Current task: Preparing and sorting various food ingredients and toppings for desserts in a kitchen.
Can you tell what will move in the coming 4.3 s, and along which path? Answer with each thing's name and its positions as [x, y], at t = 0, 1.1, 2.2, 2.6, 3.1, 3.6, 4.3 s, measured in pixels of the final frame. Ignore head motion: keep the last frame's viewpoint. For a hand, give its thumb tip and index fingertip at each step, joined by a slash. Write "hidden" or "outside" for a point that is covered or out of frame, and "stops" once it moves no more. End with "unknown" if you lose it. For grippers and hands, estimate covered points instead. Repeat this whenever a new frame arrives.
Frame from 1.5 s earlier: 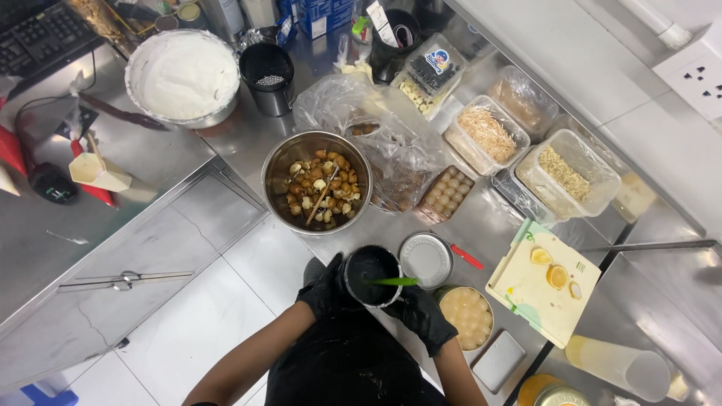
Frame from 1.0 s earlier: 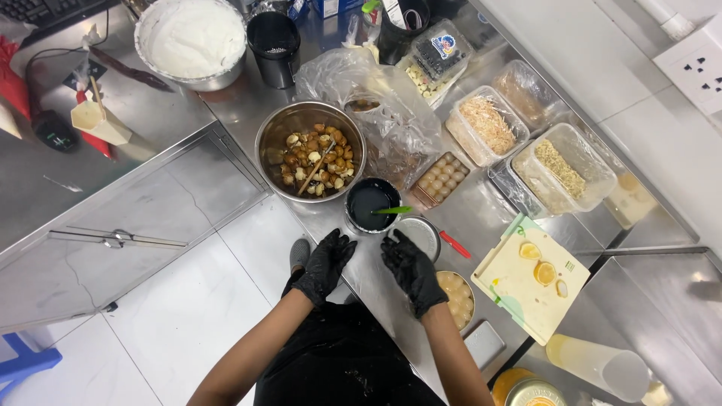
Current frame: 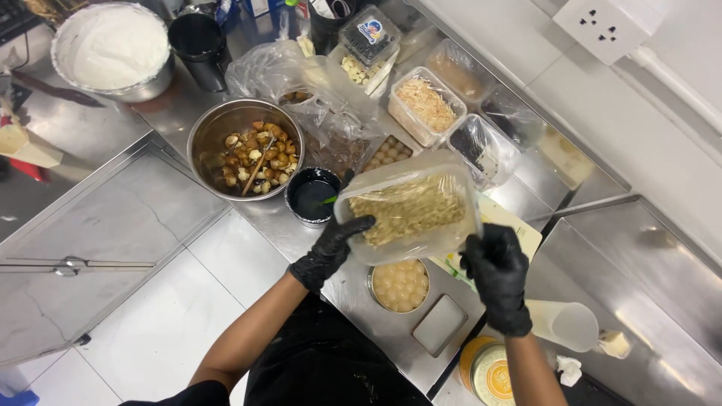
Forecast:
clear film-covered container of chopped nuts: [408, 208] [403, 258] [373, 249] [342, 255] [322, 252] stops
left hand: [373, 222]/[361, 182] [367, 263]/[357, 207] [341, 259]/[322, 223] [306, 265]/[287, 237] [287, 265]/[269, 242] [287, 267]/[270, 241] [282, 268]/[265, 241]
right hand: [469, 241]/[475, 233] [487, 300]/[482, 291] [407, 262]/[401, 239] [415, 281]/[413, 264] [426, 269]/[427, 259] [427, 278]/[426, 262] [401, 290]/[388, 271]

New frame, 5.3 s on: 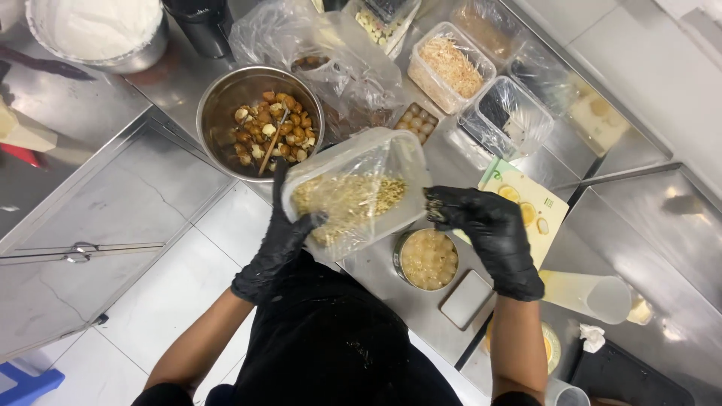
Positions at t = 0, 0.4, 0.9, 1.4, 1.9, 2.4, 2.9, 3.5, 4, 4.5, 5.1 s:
clear film-covered container of chopped nuts: [357, 192] [364, 137] [366, 117] [327, 96] [297, 104] [302, 107] [302, 108] [307, 112] [343, 128] [300, 104] [298, 101]
left hand: [320, 217]/[283, 160] [330, 157]/[297, 110] [335, 126]/[321, 94] [294, 115]/[276, 93] [261, 126]/[247, 107] [266, 128]/[253, 109] [265, 131]/[254, 111] [266, 131]/[255, 110] [299, 120]/[286, 95] [285, 75]/[257, 38] [265, 62]/[252, 40]
right hand: [450, 209]/[443, 188] [378, 148]/[378, 140] [389, 112]/[382, 97] [425, 126]/[419, 118] [425, 115]/[425, 108] [429, 121]/[428, 115] [421, 131]/[415, 118] [434, 111]/[431, 102] [359, 148]/[343, 126] [331, 163]/[325, 143] [331, 134]/[321, 104]

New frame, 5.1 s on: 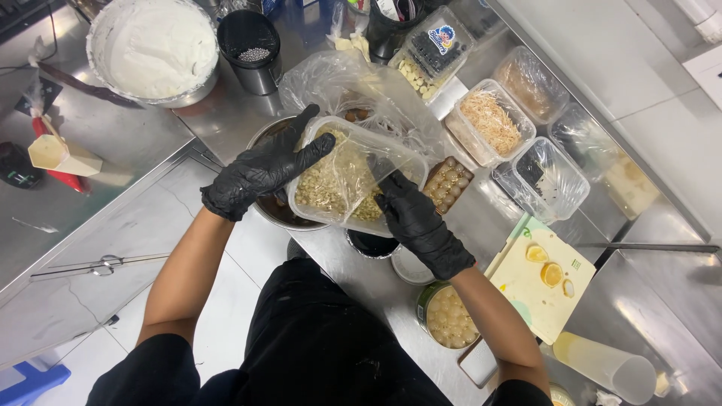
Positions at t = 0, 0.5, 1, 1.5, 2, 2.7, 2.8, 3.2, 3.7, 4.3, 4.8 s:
clear film-covered container of chopped nuts: [358, 177] [384, 190] [390, 193] [353, 186] [379, 193] [411, 219] [414, 220] [407, 217] [373, 194] [347, 184] [354, 187]
left hand: [334, 146]/[314, 110] [343, 156]/[345, 136] [348, 162]/[349, 144] [304, 161]/[304, 149] [335, 166]/[332, 143] [388, 180]/[368, 150] [389, 181]/[369, 151] [384, 177]/[366, 149] [334, 163]/[337, 149] [298, 159]/[307, 154] [306, 160]/[314, 151]
right hand: [380, 202]/[374, 173] [398, 210]/[398, 203] [420, 216]/[415, 195] [462, 184]/[467, 171] [442, 217]/[436, 196] [379, 212]/[379, 184] [377, 211]/[377, 185] [390, 209]/[382, 186] [397, 223]/[392, 207] [456, 183]/[463, 170] [478, 180]/[486, 167]

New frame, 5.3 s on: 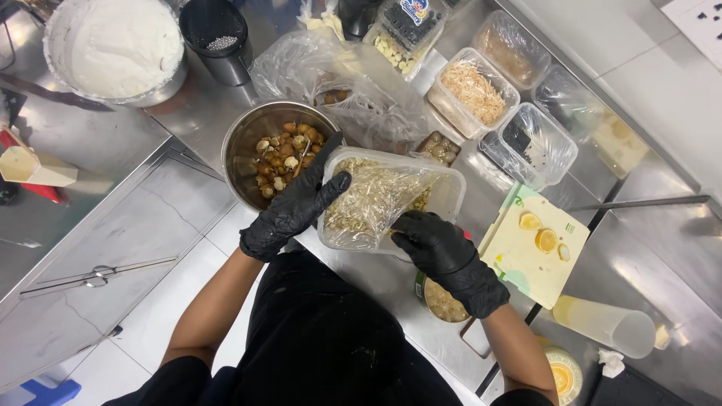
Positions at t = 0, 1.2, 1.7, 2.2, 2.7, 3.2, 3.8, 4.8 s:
clear film-covered container of chopped nuts: [390, 204] [460, 315] [415, 301] [388, 286] [395, 291] [442, 321] [446, 325] [383, 294]
left hand: [350, 176]/[339, 138] [426, 292]/[413, 238] [382, 294]/[360, 247] [348, 279]/[330, 247] [356, 281]/[339, 244] [409, 312]/[384, 254] [420, 319]/[389, 260] [349, 293]/[320, 256]
right hand: [401, 237]/[395, 218] [455, 353]/[445, 334] [503, 325]/[501, 310] [485, 299]/[486, 287] [505, 309]/[506, 295] [473, 342]/[468, 318] [449, 309]/[452, 299] [465, 299]/[474, 283]

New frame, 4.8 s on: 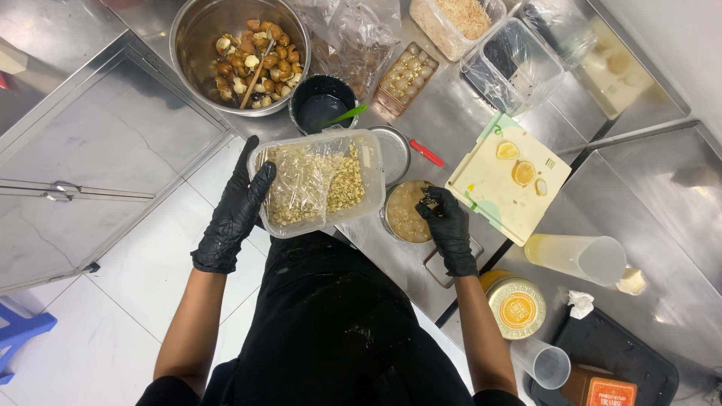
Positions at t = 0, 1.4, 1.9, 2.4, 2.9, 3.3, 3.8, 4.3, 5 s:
clear film-covered container of chopped nuts: [317, 182] [311, 217] [313, 212] [320, 210] [311, 217] [308, 221] [291, 201] [321, 187] [332, 183]
round metal tin lid with green label: [391, 153] [391, 153] [391, 153] [391, 153] [391, 153] [391, 153] [365, 154] [426, 151] [434, 212]
left hand: [272, 167]/[253, 141] [276, 196]/[278, 183] [277, 192]/[277, 181] [282, 190]/[283, 179] [275, 198]/[278, 185] [270, 210]/[272, 200] [253, 202]/[258, 187] [278, 193]/[271, 182] [414, 260]/[462, 200]
right hand: [416, 210]/[426, 194] [417, 207]/[423, 194] [430, 212]/[434, 199] [426, 210]/[428, 195] [341, 229]/[329, 213] [330, 225]/[320, 213] [355, 189]/[360, 181] [445, 183]/[444, 179] [438, 242]/[433, 244]

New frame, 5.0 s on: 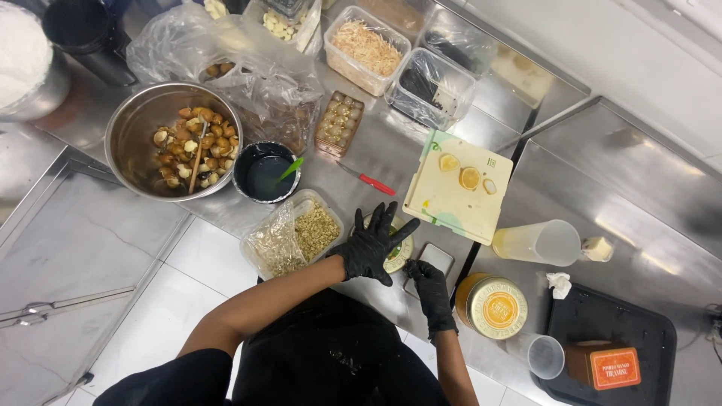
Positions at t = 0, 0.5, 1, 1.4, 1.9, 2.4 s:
round metal tin lid with green label: [387, 241] [384, 242] [387, 238] [388, 235] [388, 231] [370, 175]
rectangular metal tin lid: [431, 268] [431, 271] [428, 275] [433, 267] [425, 267] [413, 280]
left hand: [386, 289]/[417, 222] [385, 282]/[411, 218] [391, 278]/[411, 212] [390, 277]/[413, 211] [396, 273]/[413, 205] [367, 146]/[383, 160]
right hand: [411, 265]/[407, 266] [424, 272]/[421, 272] [412, 305]/[412, 298] [418, 292]/[419, 286] [406, 291]/[409, 287] [424, 243]/[417, 233]

